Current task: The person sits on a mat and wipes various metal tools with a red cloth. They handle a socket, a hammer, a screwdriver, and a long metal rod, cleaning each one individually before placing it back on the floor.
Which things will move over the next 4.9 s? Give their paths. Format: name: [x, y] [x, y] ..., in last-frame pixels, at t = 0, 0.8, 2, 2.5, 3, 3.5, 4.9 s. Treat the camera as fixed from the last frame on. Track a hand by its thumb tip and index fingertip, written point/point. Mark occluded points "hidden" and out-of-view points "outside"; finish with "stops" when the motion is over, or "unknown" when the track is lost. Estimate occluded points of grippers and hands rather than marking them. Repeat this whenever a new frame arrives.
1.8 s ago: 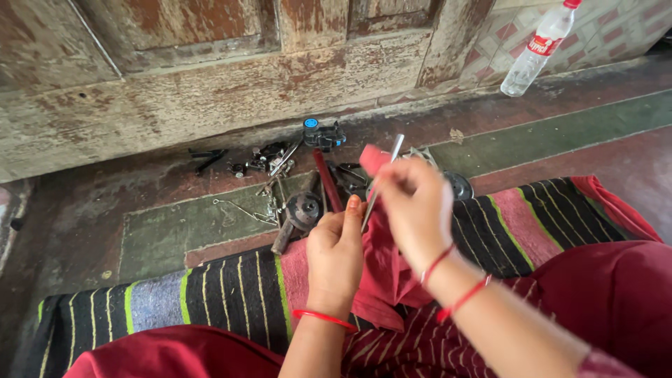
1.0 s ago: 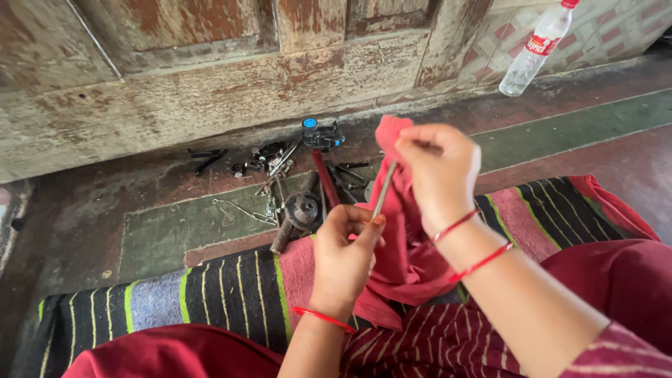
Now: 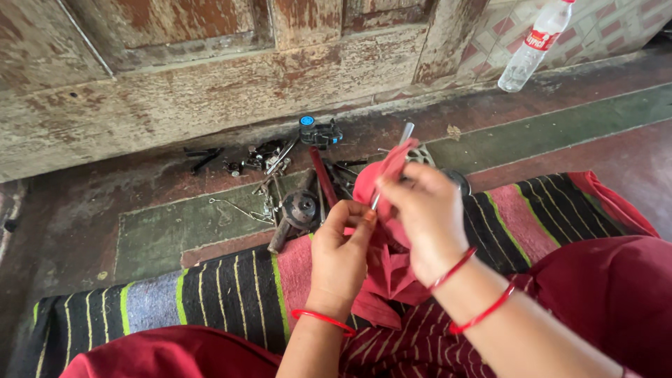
red cloth: [386, 252] [377, 261] [399, 240] [393, 240] [384, 246] [402, 233] [368, 266]
long straight metal rod: [387, 176] [387, 177] [388, 200] [378, 206] [388, 172] [399, 191] [373, 180]
left hand: [372, 214]/[372, 215] [366, 230]/[368, 210] [375, 222]/[372, 222] [378, 218]/[369, 236] [363, 212]/[364, 217] [376, 219]/[376, 233] [303, 218]/[305, 211]
right hand: [382, 178]/[383, 168] [377, 201]/[376, 197] [404, 166]/[401, 178] [391, 166]/[392, 177] [377, 185]/[375, 189] [436, 133]/[431, 136] [351, 218]/[346, 230]

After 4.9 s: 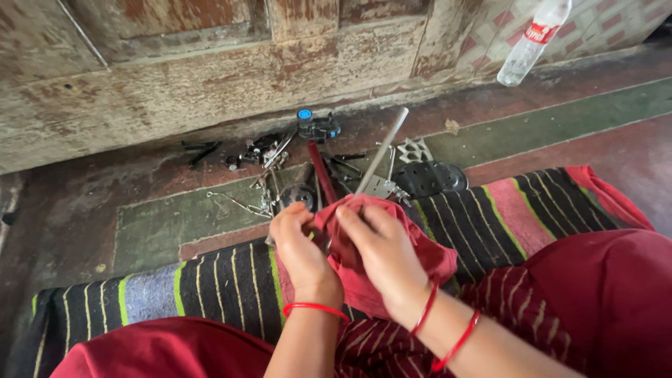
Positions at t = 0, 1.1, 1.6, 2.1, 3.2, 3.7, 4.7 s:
red cloth: [362, 262] [412, 227] [411, 242] [368, 278] [362, 270] [381, 262] [370, 277]
long straight metal rod: [368, 176] [390, 189] [396, 204] [378, 191] [369, 184] [367, 196] [354, 223]
left hand: [298, 216]/[300, 208] [321, 220]/[369, 192] [376, 225]/[395, 231] [358, 214]/[365, 207] [338, 196]/[352, 209] [359, 211]/[368, 221] [347, 210]/[353, 217]
right hand: [345, 215]/[341, 227] [454, 98]/[448, 110] [430, 144]/[432, 143] [365, 215]/[360, 205] [367, 220]/[355, 204] [380, 178]/[373, 170] [365, 213]/[350, 211]

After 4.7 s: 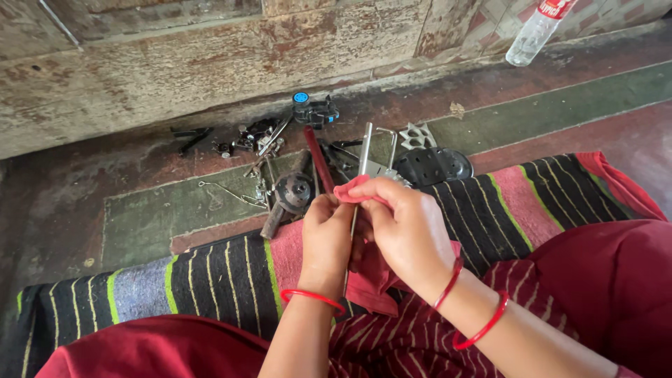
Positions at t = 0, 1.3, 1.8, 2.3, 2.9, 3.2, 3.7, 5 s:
red cloth: [372, 268] [371, 264] [381, 261] [409, 236] [412, 227] [430, 222] [414, 235] [361, 247]
long straight metal rod: [355, 210] [358, 208] [364, 220] [344, 171] [356, 142] [351, 134] stops
L-shaped metal hex key: [393, 148] [393, 148] [393, 148] [393, 148] [393, 148] [398, 134] [378, 153] [347, 166]
left hand: [347, 195]/[354, 202] [347, 202]/[357, 198] [364, 206]/[372, 212] [342, 200]/[338, 176] [362, 177]/[360, 166] [404, 157]/[390, 146] [379, 163]/[377, 164] [349, 171]/[348, 187]
right hand: [368, 199]/[351, 197] [372, 190]/[350, 188] [378, 197]/[375, 188] [438, 187]/[427, 182] [430, 176]/[420, 170] [436, 175]/[425, 167] [443, 176]/[432, 165] [374, 158]/[362, 147]

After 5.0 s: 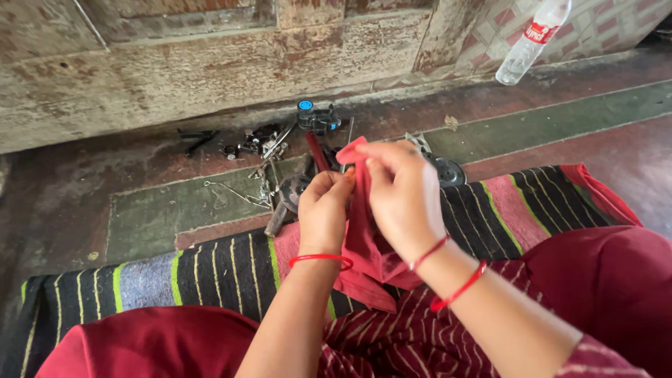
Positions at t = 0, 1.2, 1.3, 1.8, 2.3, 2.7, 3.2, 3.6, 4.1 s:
red cloth: [362, 242] [360, 251] [360, 253] [362, 254] [359, 245] [403, 244] [412, 245] [358, 255] [410, 247]
L-shaped metal hex key: [348, 170] hidden hidden hidden [347, 158] [312, 163] [303, 159] [329, 189] [310, 162]
left hand: [349, 175]/[348, 189] [351, 179]/[345, 188] [353, 181]/[345, 191] [356, 185]/[348, 192] [342, 172]/[340, 173] [306, 166]/[323, 162] [308, 165]/[315, 144] [316, 164]/[322, 163] [315, 170]/[323, 163]
right hand: [375, 161]/[365, 151] [366, 172]/[352, 169] [363, 171]/[350, 168] [368, 169]/[355, 167] [360, 183]/[351, 165] [347, 212]/[335, 196] [337, 190]/[324, 171] [362, 184]/[355, 175] [342, 195]/[332, 177]

